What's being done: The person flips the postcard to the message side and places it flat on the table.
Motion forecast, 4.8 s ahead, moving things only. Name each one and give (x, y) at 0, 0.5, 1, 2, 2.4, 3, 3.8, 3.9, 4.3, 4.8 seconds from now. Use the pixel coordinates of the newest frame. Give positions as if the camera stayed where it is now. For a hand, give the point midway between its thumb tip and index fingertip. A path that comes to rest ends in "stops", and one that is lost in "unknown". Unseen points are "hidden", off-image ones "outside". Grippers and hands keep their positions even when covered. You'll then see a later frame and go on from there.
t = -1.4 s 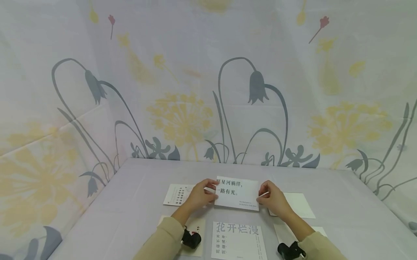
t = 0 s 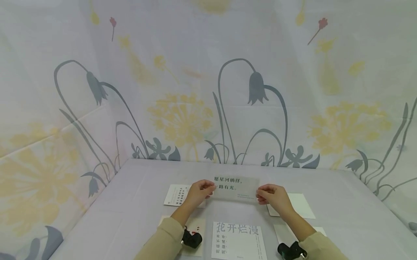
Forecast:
white postcard with two lines of black text: (236, 188) (235, 188) (235, 190) (234, 193) (234, 193) (234, 194) (233, 199) stops
left hand: (217, 185) (216, 187) (215, 188) (215, 187) (214, 186) (216, 190) (216, 196) stops
right hand: (259, 189) (259, 189) (258, 190) (257, 190) (256, 190) (256, 193) (254, 199) stops

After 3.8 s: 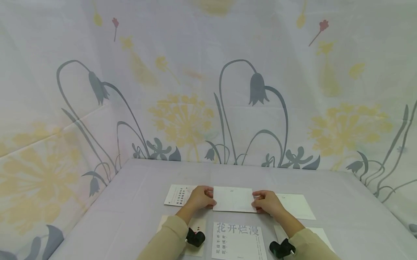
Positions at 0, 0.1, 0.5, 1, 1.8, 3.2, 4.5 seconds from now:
left hand: (217, 196) (217, 197) (217, 197) (217, 196) (217, 194) (221, 213) (221, 244)
right hand: (254, 199) (254, 199) (254, 200) (255, 199) (254, 197) (248, 210) (249, 248)

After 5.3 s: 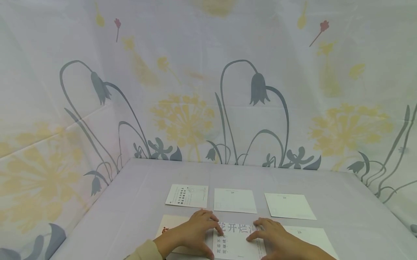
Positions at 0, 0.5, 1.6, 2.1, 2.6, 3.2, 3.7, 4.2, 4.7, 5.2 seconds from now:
white postcard with large gray characters: (239, 241) (239, 239) (240, 231) (239, 223) (239, 221) (240, 218) (240, 224) (239, 227) (239, 229) (238, 237)
left hand: (221, 246) (221, 244) (220, 221) (217, 214) (217, 215) (216, 216) (215, 219) (216, 217) (217, 219) (217, 228)
right hand: (254, 250) (253, 248) (259, 226) (264, 216) (264, 223) (267, 220) (266, 221) (263, 220) (263, 223) (263, 232)

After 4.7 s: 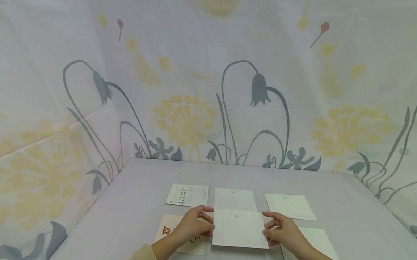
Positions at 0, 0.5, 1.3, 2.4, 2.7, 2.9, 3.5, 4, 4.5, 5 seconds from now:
white postcard with large gray characters: (239, 228) (238, 236) (239, 239) stops
left hand: (217, 219) (217, 227) (217, 230) (216, 219) (214, 216) (212, 214) (203, 207) (194, 203) (189, 200) (185, 197)
right hand: (263, 223) (263, 232) (263, 236) (256, 226) (250, 219) (246, 215) (235, 209) (228, 205) (218, 201) (215, 197)

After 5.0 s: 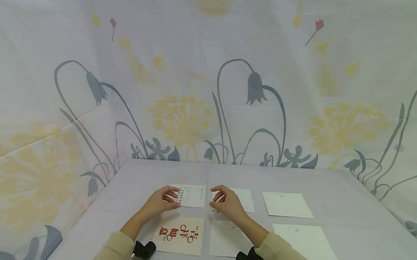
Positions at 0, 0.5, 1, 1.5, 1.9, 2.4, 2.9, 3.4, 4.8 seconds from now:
white postcard with columns of small characters: (185, 196) (185, 196) (185, 196) (185, 196) (185, 196) (185, 195) (184, 193) (183, 193) (180, 180)
left hand: (182, 197) (178, 193) (175, 193) (176, 197) (175, 198) (174, 197) (174, 195) (171, 190) (163, 178)
right hand: (212, 196) (208, 192) (204, 189) (198, 192) (197, 198) (198, 199) (199, 194) (201, 189) (201, 181)

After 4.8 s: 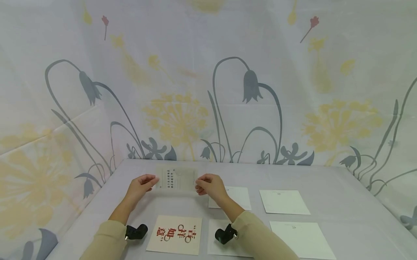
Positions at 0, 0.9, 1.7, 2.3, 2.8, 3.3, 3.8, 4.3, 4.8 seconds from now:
white postcard with columns of small characters: (177, 180) (177, 184) (176, 186) (177, 187) (177, 189) (177, 192) stops
left hand: (160, 178) (159, 182) (159, 181) (161, 183) (163, 187) (163, 190) (163, 193) (163, 190) (162, 187)
right hand: (198, 181) (200, 181) (200, 183) (199, 184) (199, 187) stops

